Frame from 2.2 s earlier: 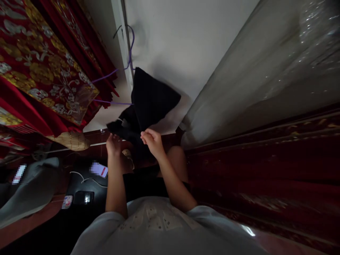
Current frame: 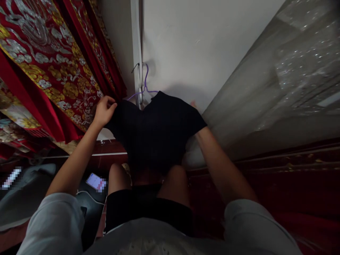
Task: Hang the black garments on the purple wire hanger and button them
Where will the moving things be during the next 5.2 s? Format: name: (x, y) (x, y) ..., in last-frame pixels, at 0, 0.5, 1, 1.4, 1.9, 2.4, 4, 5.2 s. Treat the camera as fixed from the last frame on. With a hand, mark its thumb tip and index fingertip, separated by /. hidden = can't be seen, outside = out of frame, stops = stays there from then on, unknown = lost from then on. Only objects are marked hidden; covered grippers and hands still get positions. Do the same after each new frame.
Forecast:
black garment: (153, 131) (156, 123) (141, 148) (145, 134) (145, 122) (145, 125) (146, 135) (133, 150)
purple wire hanger: (144, 94) (143, 73) (123, 124) (135, 85) (140, 80) (144, 101) stops
left hand: (117, 103)/(117, 103) (126, 91)/(136, 90) (124, 125)/(124, 130) (126, 112)/(129, 104) (139, 135)/(140, 121) (144, 150)/(144, 148) (145, 106)/(137, 102) (112, 125)/(112, 125)
right hand: (197, 99)/(177, 110) (179, 117)/(172, 118) (163, 122)/(158, 125) (183, 82)/(168, 87) (194, 81)/(178, 84) (175, 131)/(176, 128) (146, 108)/(147, 111) (142, 132)/(142, 133)

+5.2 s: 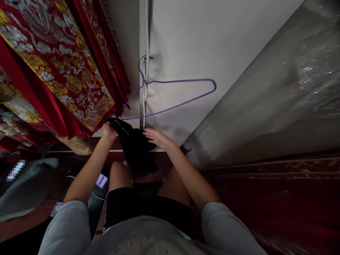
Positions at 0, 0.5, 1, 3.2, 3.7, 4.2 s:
black garment: (135, 147) (136, 156) (142, 145) (157, 123) (138, 156) (145, 134)
purple wire hanger: (154, 96) (154, 96) (154, 96) (137, 78) (133, 131) (157, 92)
left hand: (115, 121)/(115, 121) (134, 136)/(137, 134) (133, 155)/(135, 149) (121, 96)/(122, 91) (146, 118)/(137, 118) (113, 129)/(126, 133)
right hand: (145, 129)/(145, 130) (138, 136)/(134, 135) (153, 113)/(149, 112) (201, 81)/(179, 83) (150, 131)/(150, 107) (168, 120)/(179, 101)

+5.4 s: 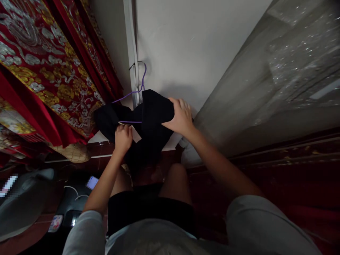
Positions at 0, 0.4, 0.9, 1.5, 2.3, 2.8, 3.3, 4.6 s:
black garment: (148, 129) (145, 129) (143, 128) (142, 127) (143, 127) (147, 136) (138, 125) (144, 145)
left hand: (131, 127)/(131, 127) (138, 154)/(133, 158) (147, 158)/(152, 158) (141, 158)/(136, 157) (142, 152)/(145, 153) (147, 106)/(147, 104) (107, 138)/(118, 136) (114, 136)/(111, 142)
right hand: (165, 121)/(168, 99) (164, 121)/(169, 97) (153, 150)/(161, 145) (145, 157)/(145, 163) (156, 92)/(158, 101) (147, 100)/(148, 111) (144, 141)/(144, 148) (163, 115)/(170, 119)

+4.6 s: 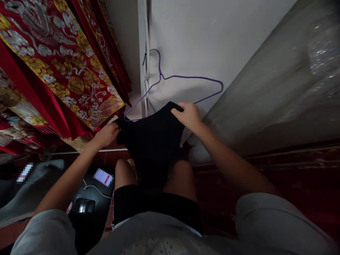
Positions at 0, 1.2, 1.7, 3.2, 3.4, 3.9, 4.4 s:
black garment: (151, 140) (162, 125) (151, 131) (156, 117) (156, 118) (155, 119) (161, 123)
purple wire hanger: (165, 89) (155, 85) (136, 98) (153, 84) stops
left hand: (121, 130)/(118, 135) (125, 100)/(127, 99) (139, 82)/(147, 88) (163, 147)/(164, 143) (164, 146)/(161, 143) (159, 145)/(164, 142) (150, 96)/(154, 96)
right hand: (173, 110)/(180, 113) (207, 92)/(189, 102) (161, 148)/(155, 142) (163, 149)/(164, 144) (160, 148)/(160, 144) (160, 148)/(161, 153) (158, 146)/(159, 147)

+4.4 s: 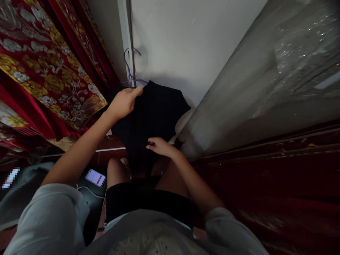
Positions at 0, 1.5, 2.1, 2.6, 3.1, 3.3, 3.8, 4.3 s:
black garment: (148, 122) (141, 127) (142, 126) (142, 125) (131, 123) (131, 124) (132, 125) (127, 125)
left hand: (134, 95)/(139, 95) (133, 103)/(127, 86) (137, 112)/(134, 91) (126, 108)/(124, 101) (108, 117)/(109, 109) (110, 117)/(110, 109) (105, 106)/(106, 111) (98, 102)/(102, 104)
right hand: (146, 144)/(148, 145) (133, 98)/(134, 101) (146, 81)/(144, 85) (177, 102)/(181, 106) (143, 125)/(142, 124) (156, 106)/(156, 108) (153, 114)/(152, 107) (149, 125)/(153, 126)

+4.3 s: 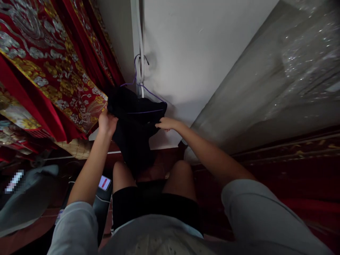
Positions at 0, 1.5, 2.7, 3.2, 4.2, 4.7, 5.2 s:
black garment: (135, 127) (148, 144) (147, 152) (147, 145) (150, 126) (155, 125) (155, 117)
purple wire hanger: (140, 94) (140, 94) (140, 94) (140, 94) (142, 90) (139, 91) (128, 81)
left hand: (108, 104)/(111, 107) (150, 142)/(150, 142) (117, 149)/(119, 152) (113, 145)/(118, 146) (113, 102)/(118, 98) (120, 96)/(119, 94) (117, 92)/(120, 97)
right hand: (156, 127)/(160, 129) (143, 120)/(138, 126) (156, 128)/(152, 127) (158, 112)/(153, 111) (184, 96)/(184, 93) unknown

